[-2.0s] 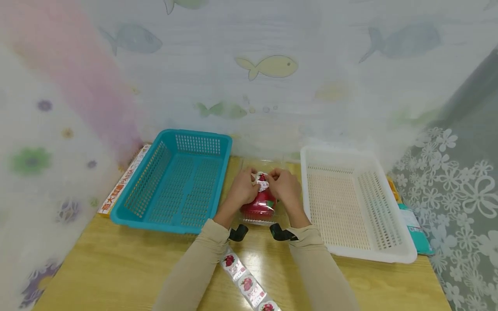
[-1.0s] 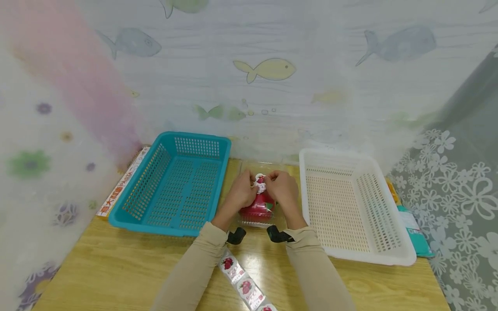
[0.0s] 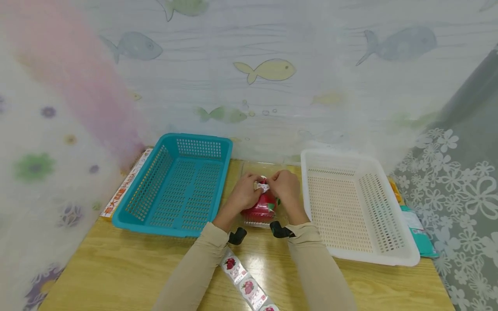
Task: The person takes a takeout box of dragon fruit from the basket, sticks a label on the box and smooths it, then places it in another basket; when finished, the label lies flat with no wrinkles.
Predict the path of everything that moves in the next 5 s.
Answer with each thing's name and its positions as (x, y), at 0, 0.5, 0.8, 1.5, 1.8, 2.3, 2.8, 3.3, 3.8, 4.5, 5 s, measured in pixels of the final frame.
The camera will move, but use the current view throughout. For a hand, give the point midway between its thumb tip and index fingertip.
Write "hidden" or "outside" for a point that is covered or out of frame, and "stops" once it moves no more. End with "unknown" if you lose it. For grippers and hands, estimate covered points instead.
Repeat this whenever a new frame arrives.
left hand: (261, 185) (262, 187) (262, 187) (259, 184) (257, 184) (252, 188) (252, 199) (252, 200) stops
right hand: (268, 183) (268, 186) (267, 187) (265, 188) (264, 189) (265, 187) (273, 189) (271, 197) (271, 201) (269, 203) (268, 204)

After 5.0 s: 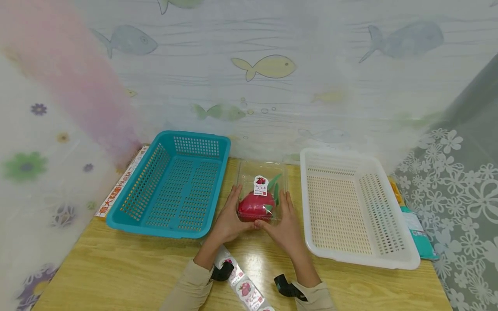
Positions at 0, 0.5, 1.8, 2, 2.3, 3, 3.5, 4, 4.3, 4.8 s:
dragon fruit sticker label: (261, 186) (260, 187) (262, 181) (263, 180) (267, 178) (293, 176) (310, 176) (328, 175) (333, 178) (342, 179)
clear takeout box of dragon fruit: (260, 192) (260, 193) (261, 188) (262, 187) (266, 186) (290, 185) (307, 186) (327, 185) (332, 188) (339, 189)
left hand: (248, 203) (248, 203) (248, 200) (249, 199) (253, 198) (277, 197) (293, 198) (310, 198) (316, 200) (324, 202)
right hand: (267, 205) (266, 205) (267, 202) (269, 201) (273, 200) (299, 201) (317, 201) (335, 199) (341, 200) (350, 202)

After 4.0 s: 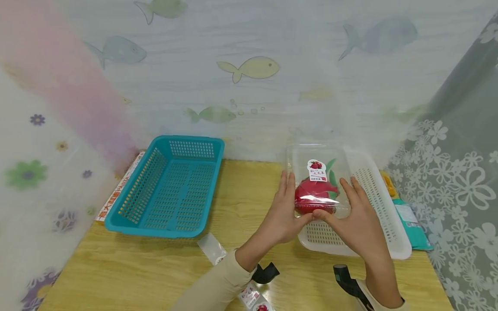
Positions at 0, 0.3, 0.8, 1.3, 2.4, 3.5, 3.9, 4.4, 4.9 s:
dragon fruit sticker label: (317, 170) (321, 173) (331, 173) (335, 174) (337, 179) (336, 182) stops
clear takeout box of dragon fruit: (316, 181) (321, 183) (329, 184) (333, 184) (335, 189) (333, 191) stops
left hand: (301, 193) (306, 196) (315, 197) (321, 196) (327, 199) (326, 200) stops
right hand: (324, 193) (330, 194) (340, 196) (343, 196) (345, 198) (343, 200) (343, 201) stops

